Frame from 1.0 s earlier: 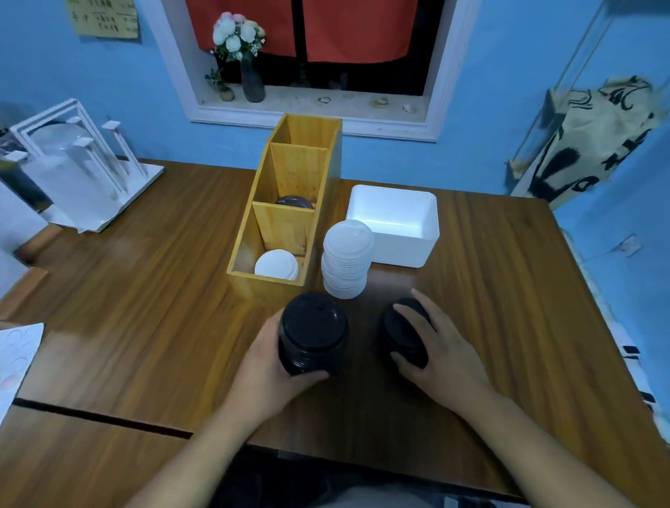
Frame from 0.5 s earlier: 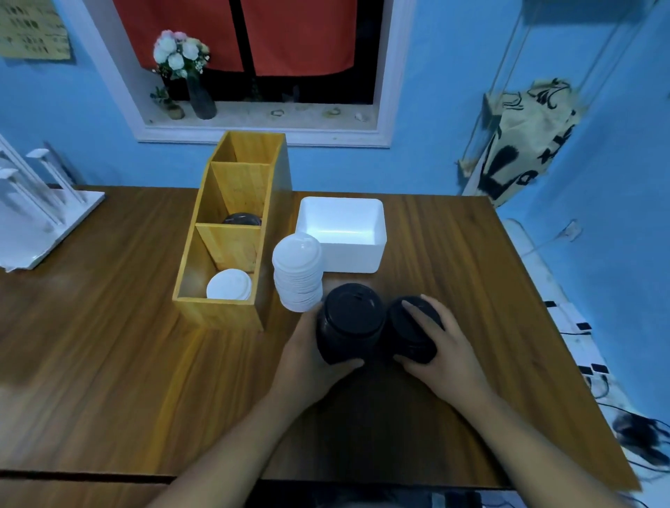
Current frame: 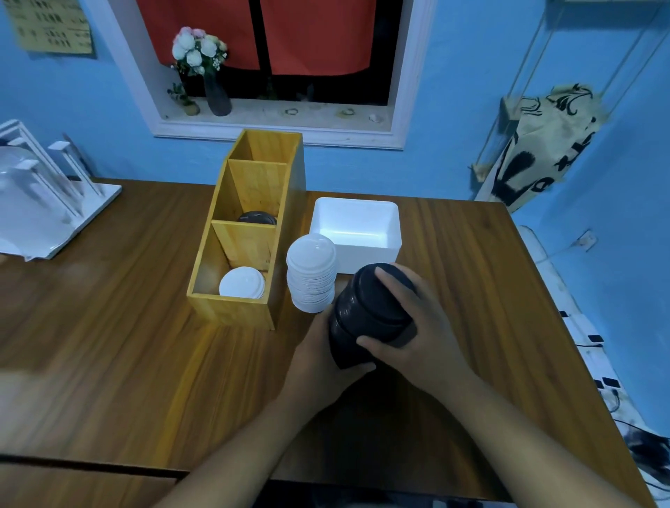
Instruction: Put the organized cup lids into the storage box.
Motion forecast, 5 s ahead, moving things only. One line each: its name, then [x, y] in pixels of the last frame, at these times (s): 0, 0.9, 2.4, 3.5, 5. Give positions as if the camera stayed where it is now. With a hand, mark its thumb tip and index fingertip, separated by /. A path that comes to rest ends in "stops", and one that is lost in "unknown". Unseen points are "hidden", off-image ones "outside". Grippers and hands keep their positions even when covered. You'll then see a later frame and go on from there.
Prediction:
tall stack of black cup lids: [356, 331] [353, 333] [236, 165] [245, 196] [240, 187]
short stack of black cup lids: [382, 296] [367, 296] [237, 117] [240, 156] [239, 155]
stack of white cup lids: [312, 272] [312, 272] [312, 272] [312, 272] [328, 279]
left hand: [376, 364]/[346, 299] [374, 364]/[345, 301] [268, 206]/[218, 171] [257, 214]/[223, 192] [342, 320]/[305, 280]
right hand: [361, 337]/[377, 269] [357, 325]/[355, 271] [236, 132]/[219, 95] [243, 170]/[243, 125] [329, 290]/[326, 253]

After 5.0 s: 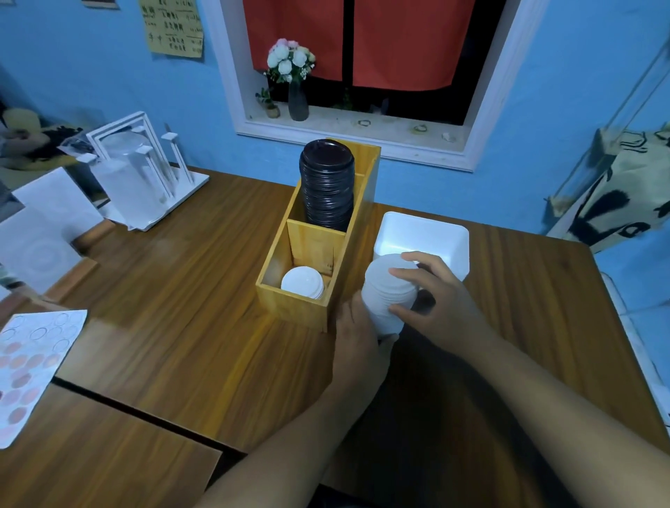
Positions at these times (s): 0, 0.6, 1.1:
stack of white cup lids: [388, 293] [298, 236] [306, 240]
left hand: [395, 337]/[365, 290] [319, 281]/[279, 234] [322, 269]/[274, 231]
right hand: [391, 306]/[393, 268] [299, 245]/[297, 207] [308, 257]/[305, 223]

